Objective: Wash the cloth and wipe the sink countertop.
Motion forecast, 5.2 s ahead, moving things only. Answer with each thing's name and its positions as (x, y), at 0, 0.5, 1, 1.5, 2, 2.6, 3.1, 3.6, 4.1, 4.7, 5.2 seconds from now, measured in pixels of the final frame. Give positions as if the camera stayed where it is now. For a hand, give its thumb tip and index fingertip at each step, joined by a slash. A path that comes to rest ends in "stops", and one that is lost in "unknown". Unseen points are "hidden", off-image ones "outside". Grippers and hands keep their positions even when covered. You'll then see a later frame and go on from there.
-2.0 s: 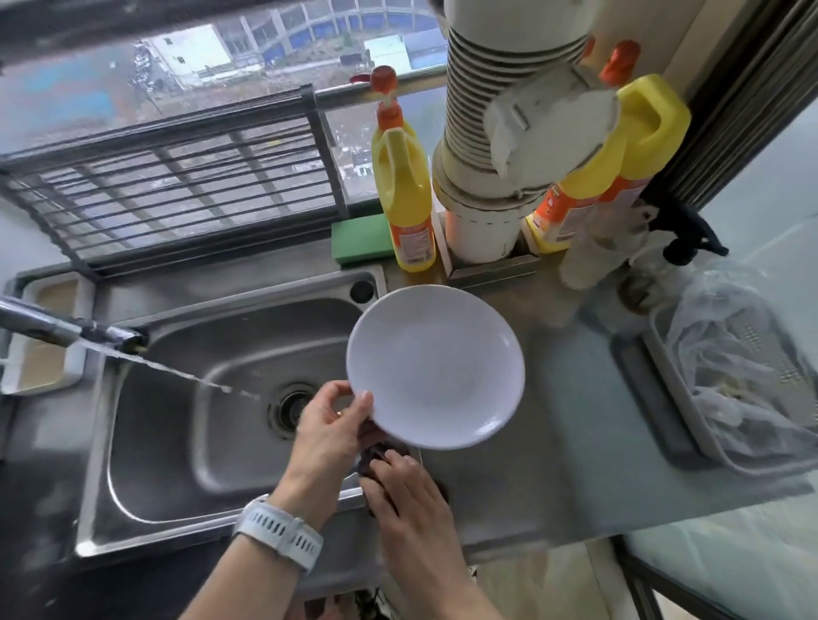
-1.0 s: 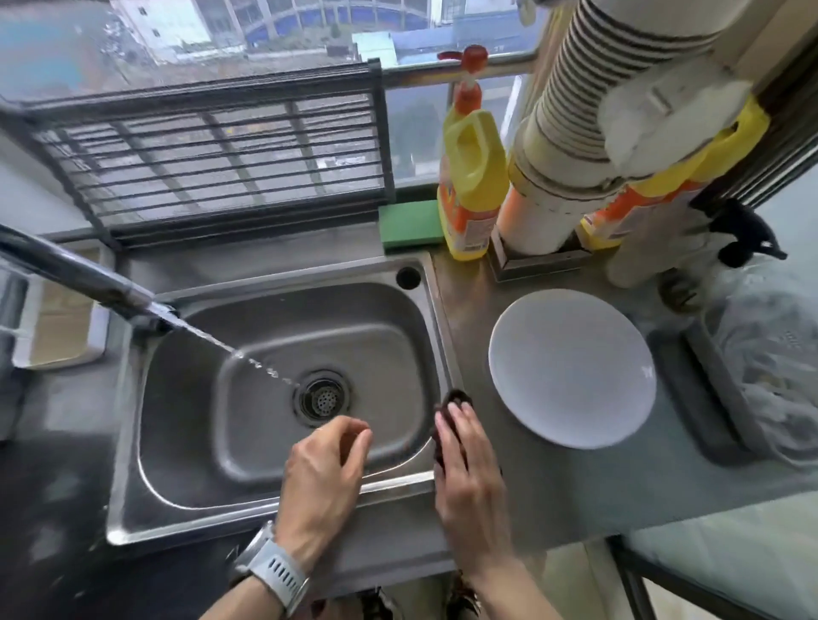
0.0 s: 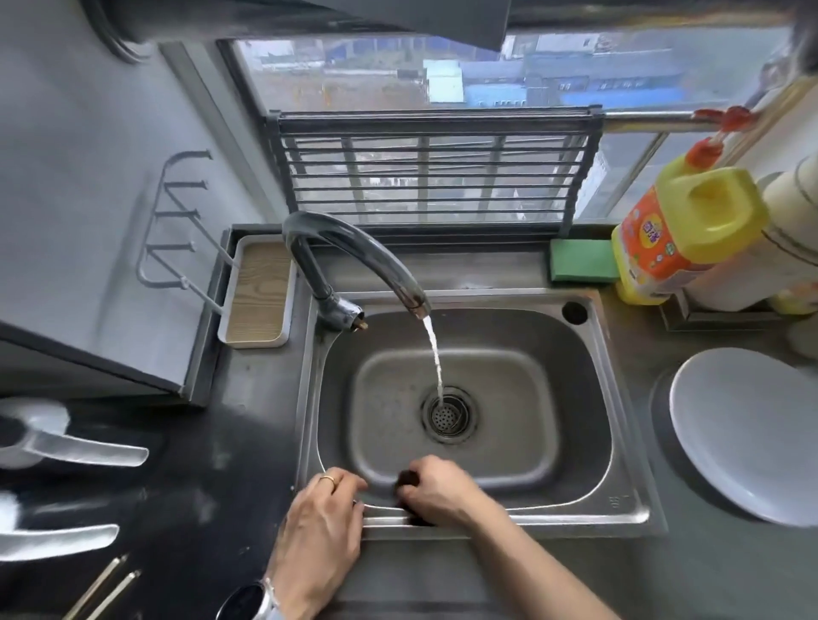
dark brown cloth: (409, 487) (433, 392) (425, 371) (474, 455) (388, 405) (508, 380) (427, 434) (482, 424) (619, 408) (692, 391) (530, 443)
left hand: (358, 508)/(364, 501) (394, 440)/(397, 435) (427, 381)/(432, 367) (377, 408)/(371, 401) (373, 411)/(373, 406) (395, 412)/(393, 408) (419, 433)/(416, 406) (436, 443)/(437, 418) (551, 443)/(539, 359) (570, 429)/(525, 391) (466, 444)/(416, 403)
right hand: (408, 494)/(413, 498) (439, 372)/(430, 375) (428, 366)/(426, 364) (482, 465)/(453, 448) (388, 427)/(378, 415) (504, 387)/(500, 369) (442, 432)/(424, 422) (534, 396)/(524, 388) (619, 389)/(599, 375) outside/(780, 198) (622, 437)/(590, 378)

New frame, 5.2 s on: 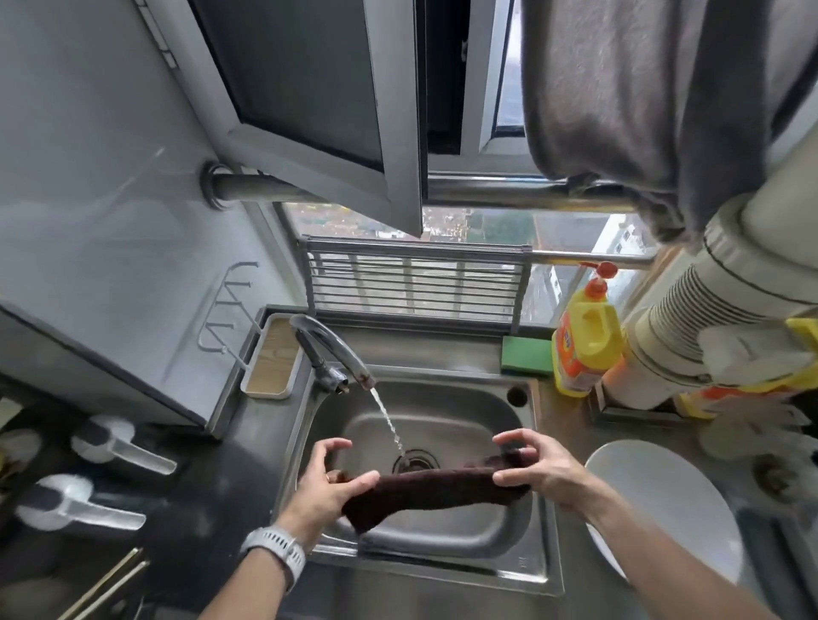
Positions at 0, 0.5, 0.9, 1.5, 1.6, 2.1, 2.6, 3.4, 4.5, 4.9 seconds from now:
dark brown cloth: (435, 491) (437, 483) (447, 458) (449, 458) (452, 453) (447, 453) (447, 463) (423, 447) (398, 449) (364, 447)
left hand: (385, 484)/(361, 451) (385, 476)/(366, 504) (420, 485)/(450, 478) (446, 501)/(449, 475) (441, 484)/(443, 470) (429, 454)/(426, 439) (440, 465)/(427, 469) (401, 447)/(396, 435) (384, 410)/(394, 419) (357, 416)/(352, 420)
right hand: (498, 494)/(493, 448) (487, 449)/(498, 459) (437, 476)/(451, 457) (455, 460)/(442, 443) (472, 462)/(457, 435) (438, 479)/(437, 452) (455, 466)/(460, 463) (449, 454)/(449, 443) (392, 414)/(390, 421) (362, 407)/(367, 423)

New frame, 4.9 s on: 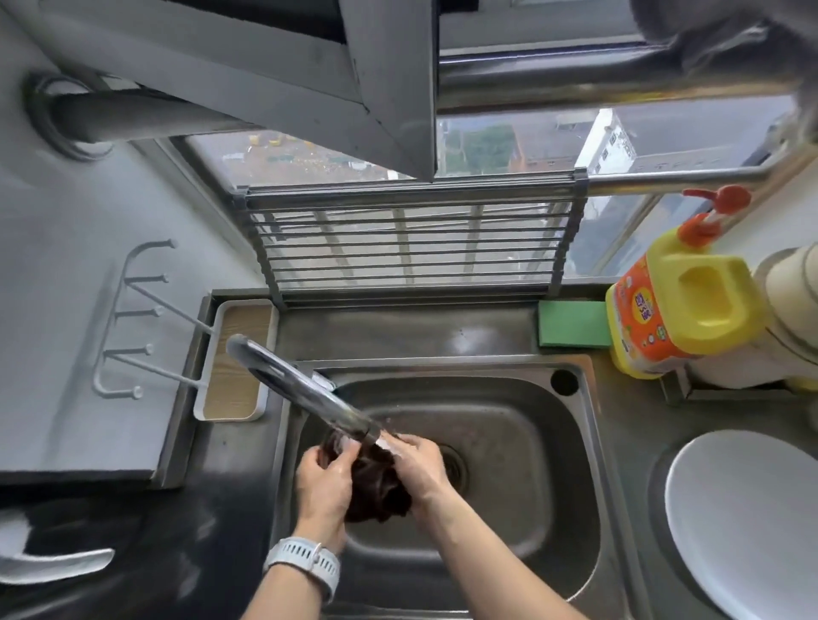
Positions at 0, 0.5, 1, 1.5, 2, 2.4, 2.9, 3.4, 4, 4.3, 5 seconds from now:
dark brown cloth: (373, 482) (484, 473) (384, 467) (376, 475) (409, 474) (407, 475) (405, 476) (403, 477) (390, 491) (387, 531) (412, 535)
left hand: (359, 439)/(353, 444) (479, 443)/(486, 438) (382, 439)/(386, 427) (366, 434)/(378, 423) (397, 416)/(406, 405) (513, 430)/(540, 464) (502, 449)/(514, 467) (390, 458)/(377, 455) (347, 471)/(354, 453) (373, 495)/(397, 474) (410, 509)/(433, 529)
right hand: (364, 432)/(372, 444) (495, 424)/(477, 433) (377, 416)/(371, 429) (378, 442)/(371, 429) (402, 437)/(385, 434) (514, 432)/(497, 464) (494, 450)/(479, 480) (394, 466)/(401, 450) (389, 457)/(386, 447) (384, 456)/(362, 490) (411, 501)/(402, 519)

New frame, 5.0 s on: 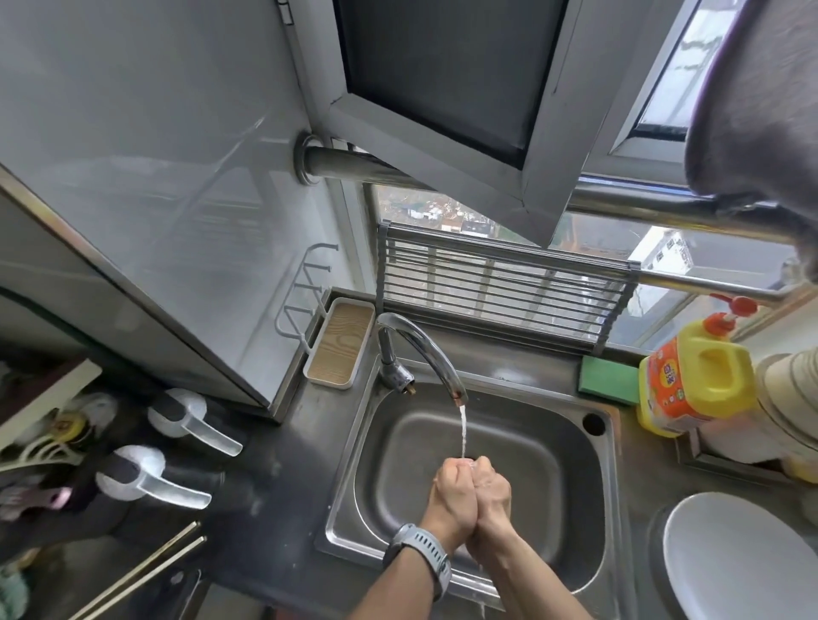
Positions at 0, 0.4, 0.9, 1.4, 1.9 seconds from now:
dark brown cloth: (476, 472) (491, 472) (519, 407) (526, 380) (425, 334)
left hand: (468, 466)/(481, 487) (462, 428)/(458, 470) (457, 330)/(469, 380) (399, 411)/(400, 377) (301, 404)/(314, 379)
right hand: (467, 465)/(458, 476) (496, 479)/(504, 446) (627, 383)/(602, 365) (650, 346)/(646, 327) (517, 300)/(506, 279)

